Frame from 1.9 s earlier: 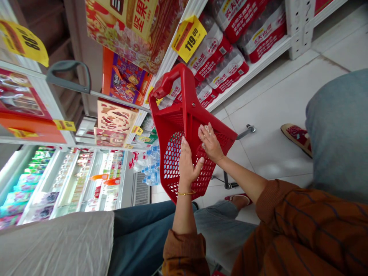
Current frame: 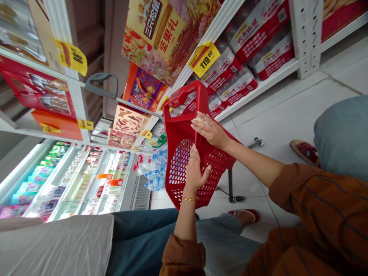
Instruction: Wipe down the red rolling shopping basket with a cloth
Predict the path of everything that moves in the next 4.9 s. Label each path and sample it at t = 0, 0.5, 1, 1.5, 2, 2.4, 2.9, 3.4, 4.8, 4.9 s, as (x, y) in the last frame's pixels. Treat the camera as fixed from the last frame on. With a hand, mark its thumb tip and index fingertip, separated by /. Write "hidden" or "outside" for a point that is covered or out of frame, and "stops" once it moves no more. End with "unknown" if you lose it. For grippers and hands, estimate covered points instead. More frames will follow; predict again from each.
red rolling shopping basket: (194, 146) (192, 147) (188, 152) (178, 165) (174, 175) (175, 178) (176, 178) (175, 175) (184, 167) (185, 166)
small white cloth: (197, 120) (194, 112) hidden hidden hidden hidden hidden (196, 135) (233, 157) (232, 157)
left hand: (210, 167)/(197, 149) (209, 169)/(196, 151) (206, 174)/(192, 158) (205, 158)/(185, 142) (214, 162)/(192, 142) (214, 161)/(193, 142) (212, 162)/(193, 142) (209, 165)/(192, 142) unknown
right hand: (200, 131)/(189, 127) (195, 122)/(188, 125) (192, 132)/(189, 133) (192, 142)/(188, 140) (195, 144)/(190, 140) (194, 138)/(190, 134) (190, 130)/(186, 126) (199, 140)/(190, 127) (235, 161)/(230, 150) (234, 160)/(230, 149)

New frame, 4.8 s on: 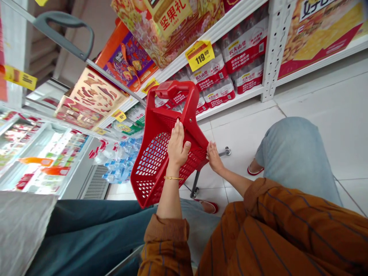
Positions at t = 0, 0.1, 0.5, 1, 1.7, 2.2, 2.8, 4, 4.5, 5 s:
red rolling shopping basket: (168, 144) (169, 144) (170, 144) (171, 144) (174, 141) (177, 139) hidden (179, 138) stops
small white cloth: (208, 150) (207, 148) (195, 133) (189, 122) (201, 139) (204, 143) (200, 135) (198, 130) (202, 137) (203, 138)
right hand: (208, 153)/(207, 143) (208, 152)/(207, 141) (192, 141)/(196, 129) (186, 132)/(188, 119) (199, 145)/(201, 136) (203, 148)/(204, 138) (198, 143)/(201, 133) (195, 139)/(198, 128) (200, 145)/(201, 136) (201, 145)/(201, 134)

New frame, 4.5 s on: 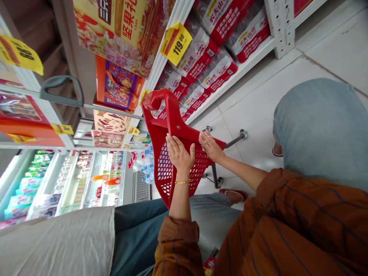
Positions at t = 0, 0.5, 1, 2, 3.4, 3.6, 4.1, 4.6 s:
red rolling shopping basket: (177, 148) (176, 147) (172, 150) (171, 154) (170, 155) (169, 155) stops
small white cloth: (202, 137) (204, 137) (179, 130) (176, 128) (164, 92) (163, 120) (167, 120) (160, 96)
left hand: (193, 144)/(173, 135) (194, 145)/(177, 133) (188, 150)/(175, 136) (188, 150)/(172, 137) (189, 152)/(174, 139) (190, 152)/(175, 139) stops
right hand: (203, 145)/(199, 137) (204, 144)/(200, 134) (183, 138)/(175, 129) (180, 138)/(169, 132) (168, 103)/(160, 103) (171, 128)/(161, 128) (174, 130)/(166, 130) (166, 111)/(162, 111)

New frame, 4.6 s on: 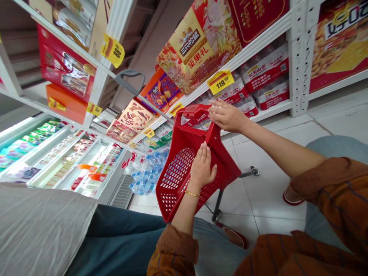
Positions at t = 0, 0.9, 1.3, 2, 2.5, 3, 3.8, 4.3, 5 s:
red rolling shopping basket: (194, 159) (192, 165) (191, 163) (185, 166) (185, 160) (186, 159) (183, 163) (184, 164) (183, 166)
small white cloth: (213, 108) hidden hidden (213, 144) (209, 146) (209, 145) (215, 125) (211, 145) (214, 135)
left hand: (216, 165)/(210, 147) (216, 176)/(209, 158) (212, 180)/(205, 163) (225, 176)/(203, 149) (235, 179)/(206, 151) (236, 175)/(212, 147) (235, 173)/(211, 149) stops
right hand: (212, 120)/(207, 120) (212, 130)/(213, 132) (212, 138)/(213, 139) (210, 148)/(210, 148) (215, 159)/(204, 153) (218, 155)/(205, 152) (217, 131)/(211, 129) (214, 156)/(205, 151) (217, 145)/(210, 142)

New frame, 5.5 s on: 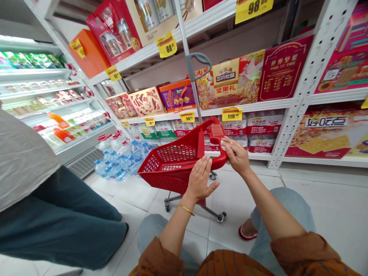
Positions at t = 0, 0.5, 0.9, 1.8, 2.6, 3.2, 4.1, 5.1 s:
red rolling shopping basket: (184, 161) (181, 160) (181, 159) (180, 157) (175, 160) (170, 162) (170, 162) (171, 168)
small white cloth: (224, 143) (214, 150) (206, 156) (205, 147) (200, 148) (195, 156) (199, 144) (196, 155)
left hand: (220, 183)/(212, 159) (213, 184)/(203, 158) (214, 182)/(200, 156) (201, 174)/(198, 159) (196, 177)/(191, 162) (196, 178)/(194, 164) (195, 179)/(196, 165) (206, 175)/(193, 157)
right hand: (227, 147)/(220, 144) (216, 155)/(211, 153) (210, 160)/(205, 156) (206, 154)/(200, 151) (201, 155)/(195, 150) (197, 165)/(190, 162) (199, 148)/(195, 147) (196, 161)/(191, 159)

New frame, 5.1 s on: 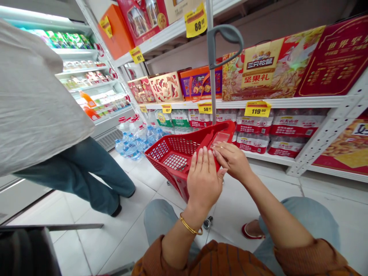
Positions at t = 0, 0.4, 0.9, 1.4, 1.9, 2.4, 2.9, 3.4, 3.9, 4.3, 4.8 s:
red rolling shopping basket: (190, 157) (189, 156) (191, 154) (192, 155) (194, 160) (192, 159) (192, 158) (193, 158) (198, 157) (199, 155) (199, 154)
small white cloth: (216, 148) (214, 144) (215, 141) (218, 141) (224, 143) (213, 152) (217, 147) (227, 139) (217, 153) (222, 143) (227, 137)
left hand: (226, 170)/(214, 149) (230, 180)/(216, 157) (230, 179)/(217, 162) (229, 184)/(217, 164) (231, 195)/(220, 173) (232, 195)/(219, 172) (231, 195)/(220, 173) (228, 193)/(220, 172) (226, 191)/(220, 173) (224, 187)/(220, 170) (224, 185)/(219, 169)
right hand: (216, 153)/(210, 151) (216, 155)/(209, 150) (216, 150)/(209, 149) (218, 147)/(212, 147) (224, 148)/(217, 146) (213, 160)/(206, 159) (217, 154)/(211, 154) (226, 143)/(220, 142) (217, 161)/(211, 160) (221, 149)/(216, 150) (227, 140)/(221, 141)

